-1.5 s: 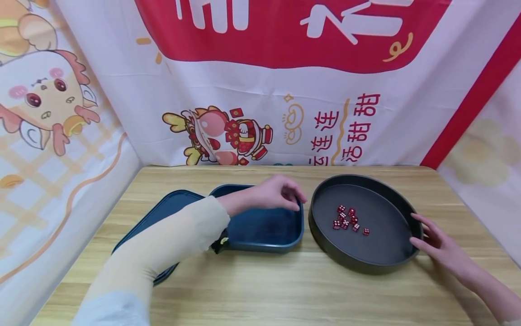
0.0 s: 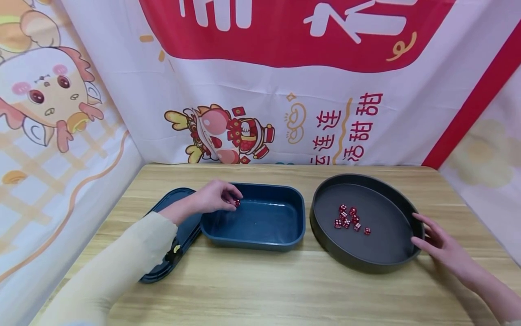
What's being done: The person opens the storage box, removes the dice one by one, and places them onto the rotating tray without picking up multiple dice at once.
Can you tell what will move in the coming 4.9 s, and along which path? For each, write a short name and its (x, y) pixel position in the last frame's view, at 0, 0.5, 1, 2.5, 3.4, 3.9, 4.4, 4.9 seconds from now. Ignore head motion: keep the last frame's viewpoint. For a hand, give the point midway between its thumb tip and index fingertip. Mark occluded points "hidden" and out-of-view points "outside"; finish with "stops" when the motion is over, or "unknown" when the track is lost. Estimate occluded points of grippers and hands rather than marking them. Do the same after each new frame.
red die with white pips: (237, 203) (236, 203) (244, 209) (302, 203) (363, 206) (372, 210) (368, 224) (368, 224)
left hand: (235, 203) (236, 204) (241, 211) (299, 205) (359, 208) (369, 211) (368, 213) (366, 206)

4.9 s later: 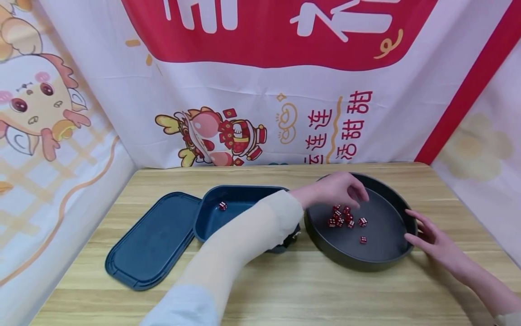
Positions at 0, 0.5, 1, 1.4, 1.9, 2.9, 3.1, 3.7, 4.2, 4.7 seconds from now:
red die with white pips: (222, 206) (222, 206) (222, 206) (222, 206) (222, 206) (222, 206) (223, 205) (226, 213) (238, 215) (240, 210)
left hand: (358, 204) (325, 203) (270, 208) (241, 205) (226, 206) (226, 207) (226, 207) (228, 214) (237, 216) (240, 211)

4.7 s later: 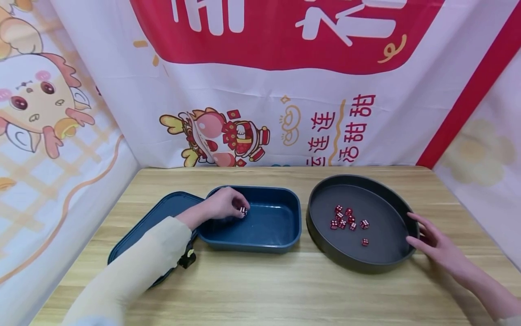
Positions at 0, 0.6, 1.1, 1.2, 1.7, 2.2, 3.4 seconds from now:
red die with white pips: (243, 210) (271, 199) (302, 199) (309, 197) (336, 192) (359, 201) (359, 213)
left hand: (243, 212) (270, 200) (301, 201) (308, 200) (334, 195) (356, 203) (362, 204)

